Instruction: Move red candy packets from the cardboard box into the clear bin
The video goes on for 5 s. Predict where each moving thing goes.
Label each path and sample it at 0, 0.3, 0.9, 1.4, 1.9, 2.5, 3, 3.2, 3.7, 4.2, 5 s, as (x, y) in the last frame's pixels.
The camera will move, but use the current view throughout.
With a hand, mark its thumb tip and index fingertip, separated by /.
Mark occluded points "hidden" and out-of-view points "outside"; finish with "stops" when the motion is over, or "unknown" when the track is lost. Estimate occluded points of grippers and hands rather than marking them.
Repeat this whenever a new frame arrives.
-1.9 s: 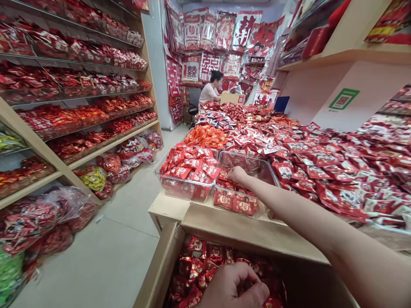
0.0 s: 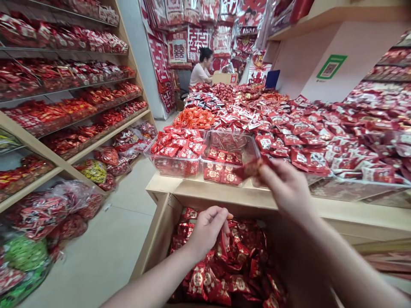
red and gold candy packet: (252, 169) (224, 144) (224, 147) (212, 152) (211, 152) (221, 154) (221, 154) (221, 154) (221, 154) (221, 154) hidden
red and gold candy packet: (225, 229) hidden hidden hidden hidden (225, 212) (231, 216) (230, 218) (233, 219) (237, 211) (235, 154)
left hand: (226, 209)/(232, 219) (226, 213)/(230, 224) (227, 216)/(230, 229) (231, 221)/(232, 234) (230, 218)/(234, 232) (223, 205)/(222, 206) (233, 216)/(232, 211) (239, 226)/(237, 213) (239, 221)/(234, 218) (233, 217)/(229, 212) (233, 228)/(232, 227)
right hand: (256, 169)/(254, 167) (222, 141)/(224, 144) (219, 156)/(223, 153) (210, 154)/(211, 149) (208, 157)/(209, 150) (230, 230)/(229, 226) (240, 222)/(238, 226) (239, 225)/(239, 227) (242, 218)/(242, 222) (243, 207)/(240, 209) (229, 147)/(230, 147)

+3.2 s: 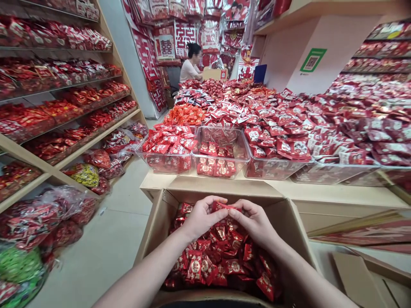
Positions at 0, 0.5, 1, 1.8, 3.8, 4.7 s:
red and gold candy packet: (222, 207) (224, 207) (227, 200) (226, 148) (227, 154) (229, 151)
left hand: (230, 213)/(228, 202) (230, 209)/(226, 206) (224, 205)/(220, 201) (225, 216)/(225, 216) (227, 228)/(235, 228) (220, 264)/(220, 255)
right hand: (230, 212)/(230, 214) (233, 206)/(233, 210) (233, 196)/(231, 198) (221, 142)/(222, 142) (216, 147)/(217, 145) (234, 264)/(225, 251)

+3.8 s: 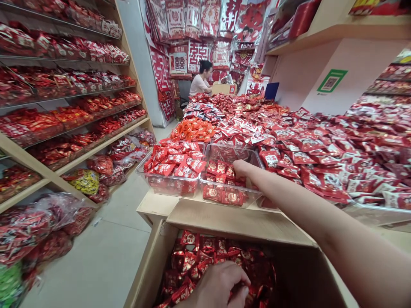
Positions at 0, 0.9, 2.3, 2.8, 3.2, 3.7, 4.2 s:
red and gold candy packet: hidden hidden (242, 253) (247, 261) (253, 240) (206, 172) (210, 171)
left hand: (244, 291)/(255, 292) outside (239, 250)/(241, 250) (243, 255)/(245, 254) (231, 247)/(239, 252) (229, 250)/(230, 259) (236, 262)/(236, 267)
right hand: (227, 167)/(227, 164) outside (251, 263)/(241, 252) (257, 258)/(255, 259) (258, 225)/(254, 222) (210, 160)/(209, 158) (210, 171)/(210, 171)

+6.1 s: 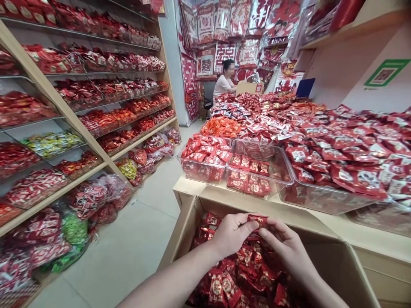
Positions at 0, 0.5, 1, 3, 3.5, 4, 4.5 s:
red and gold candy packet: (257, 222) (271, 180) (246, 169) hidden hidden hidden hidden
red and gold candy packet: hidden hidden hidden hidden (254, 232) (248, 230) (285, 216)
left hand: (259, 223)/(267, 218) (249, 218)/(249, 203) (259, 237)/(268, 232) unknown
right hand: (260, 231)/(258, 222) (270, 180)/(269, 182) (241, 169)/(249, 171) unknown

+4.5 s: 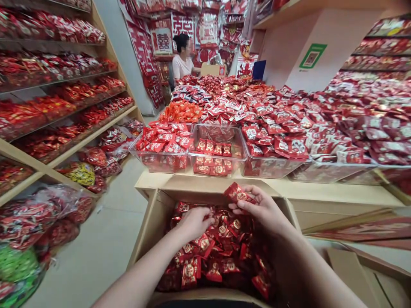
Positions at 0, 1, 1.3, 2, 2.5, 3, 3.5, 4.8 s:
red and gold candy packet: (238, 194) (220, 202) (224, 201) (217, 151) (217, 151) (216, 151) hidden hidden
left hand: (216, 218)/(214, 220) (220, 207)/(214, 188) (219, 207)/(216, 202) (219, 211)/(221, 210) (223, 227)/(230, 227) (225, 236)/(229, 236) (208, 247)/(216, 237) (215, 206)/(219, 208)
right hand: (241, 203)/(240, 193) (230, 207)/(230, 192) (236, 194)/(234, 191) (216, 152)/(219, 155) (219, 156)/(221, 156) (213, 155)/(215, 153) (209, 146)/(208, 148) (230, 210)/(233, 212)

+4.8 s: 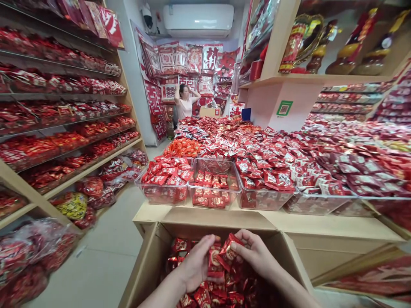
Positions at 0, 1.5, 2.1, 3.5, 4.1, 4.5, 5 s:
red and gold candy packet: (229, 251) (229, 241) (228, 250) (228, 240) (225, 173) (224, 181) (223, 183)
red and gold candy packet: (215, 260) (215, 251) (213, 252) (213, 254) (209, 246) stops
left hand: (216, 241)/(220, 243) (222, 239)/(221, 241) (229, 257)/(225, 256) (219, 236)/(223, 240) (218, 238)/(221, 241) stops
right hand: (231, 245)/(235, 248) (236, 237)/(234, 239) (231, 250)/(234, 254) (235, 241)/(232, 236) (226, 176)/(224, 175) (222, 185)/(222, 182) (225, 189)/(225, 188)

